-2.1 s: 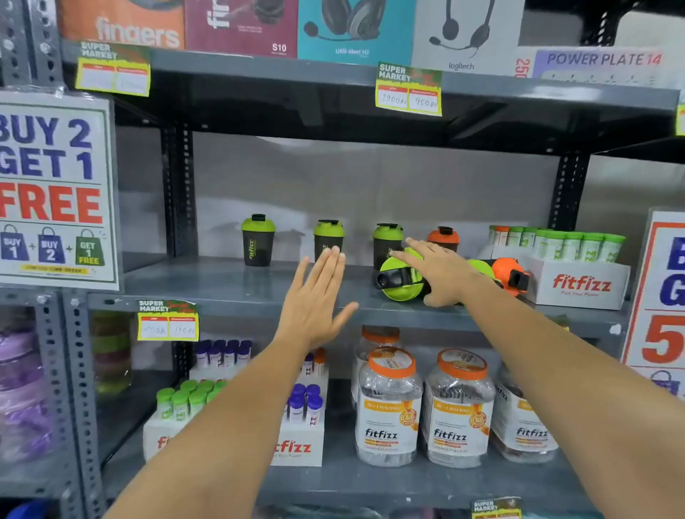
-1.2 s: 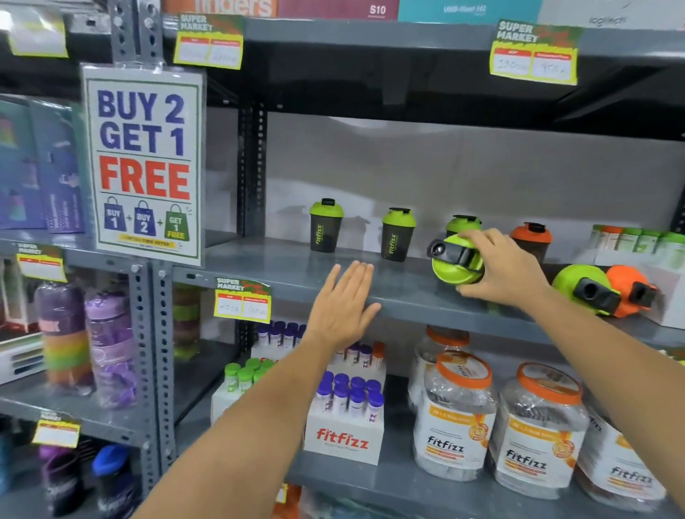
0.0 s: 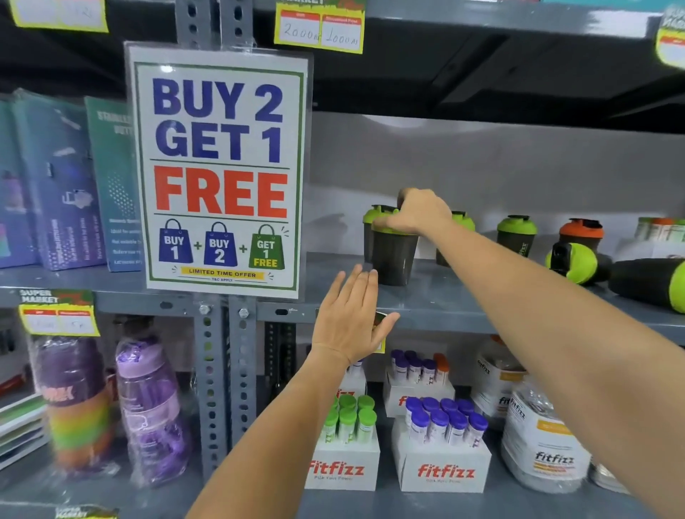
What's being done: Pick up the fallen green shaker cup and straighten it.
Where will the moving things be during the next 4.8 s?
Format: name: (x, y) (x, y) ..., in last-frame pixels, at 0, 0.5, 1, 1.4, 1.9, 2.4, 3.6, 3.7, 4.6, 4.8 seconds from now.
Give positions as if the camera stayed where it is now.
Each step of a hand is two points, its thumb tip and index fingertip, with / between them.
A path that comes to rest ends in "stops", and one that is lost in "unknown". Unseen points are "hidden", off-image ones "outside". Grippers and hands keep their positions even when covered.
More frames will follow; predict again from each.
green-lidded black shaker cup: (653, 282) (653, 282) (653, 282) (653, 282) (653, 282) (647, 284) (482, 257) (481, 257) (486, 253) (486, 253)
left hand: (392, 309)/(366, 274) (393, 307)/(366, 274) (392, 306)/(367, 274) (392, 306)/(367, 275) (406, 295)/(373, 274) (554, 315)/(510, 286) (503, 307)/(454, 277) (502, 308)/(454, 278) (521, 307)/(481, 282) (519, 308)/(483, 281)
right hand: (373, 221)/(400, 211) (381, 216)/(390, 210) (379, 229)/(398, 208) (387, 228)/(395, 209) (492, 238)/(497, 218) (656, 292)/outside (514, 243)/(474, 231) (512, 246)/(473, 228) (486, 223)/(490, 211) (488, 238)/(481, 217)

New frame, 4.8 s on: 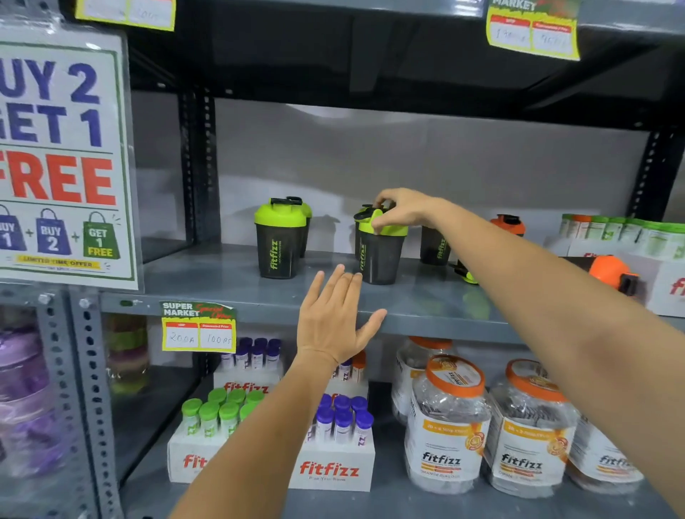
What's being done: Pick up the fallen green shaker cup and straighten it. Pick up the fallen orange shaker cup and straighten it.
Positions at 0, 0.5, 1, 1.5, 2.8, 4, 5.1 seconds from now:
green-lidded shaker cup with loop: (468, 274) (468, 274) (468, 274) (468, 274) (470, 252) stops
orange-lidded black shaker cup: (605, 274) (605, 274) (605, 274) (605, 274) (605, 274) (605, 274) (563, 259)
left hand: (377, 303)/(352, 276) (377, 303)/(351, 276) (378, 299)/(350, 275) (494, 311)/(456, 282) (496, 309)/(448, 283) (496, 309)/(450, 284) (572, 329)/(524, 290)
right hand: (371, 231)/(374, 209) (365, 235)/(378, 203) (434, 204)/(446, 190) (522, 260)/(515, 231) (451, 233)/(475, 216) (464, 236)/(494, 211) (566, 249)/(534, 238)

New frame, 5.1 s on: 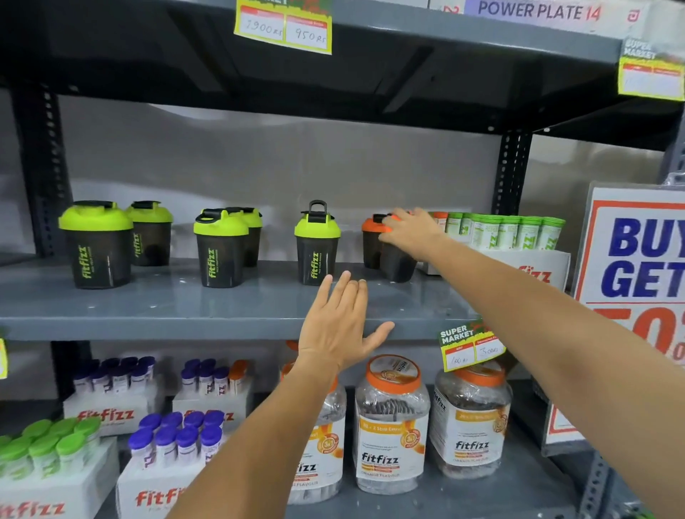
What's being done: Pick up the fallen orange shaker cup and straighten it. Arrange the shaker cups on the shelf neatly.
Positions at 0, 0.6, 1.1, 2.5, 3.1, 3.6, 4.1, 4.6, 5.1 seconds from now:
left hand: (386, 320)/(353, 284) (385, 318)/(354, 283) (386, 319)/(354, 283) (388, 320)/(358, 284) (374, 286)/(368, 276) (384, 279)/(384, 271) (288, 277)/(292, 282) (297, 273)/(304, 267) (219, 283)/(217, 295)
right hand: (409, 244)/(384, 234) (406, 245)/(368, 207) (388, 242)/(396, 219) (379, 243)/(406, 215) (406, 279)/(412, 262) (405, 278)/(405, 265) (364, 260)/(368, 251) (331, 275)/(334, 264) (293, 264)/(285, 271)

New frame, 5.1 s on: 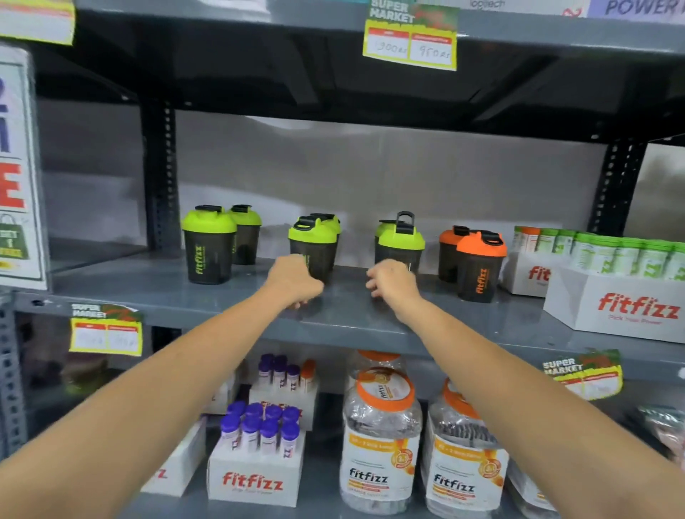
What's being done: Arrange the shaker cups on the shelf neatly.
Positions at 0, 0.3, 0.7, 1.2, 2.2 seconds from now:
left hand: (310, 288)/(309, 300) (294, 280)/(285, 266) (301, 274)/(289, 265) (208, 277)/(200, 288) (209, 266)/(192, 254)
right hand: (378, 274)/(369, 281) (332, 272)/(335, 270) (329, 278)/(327, 266) (315, 267)/(318, 281) (224, 262)/(232, 262)

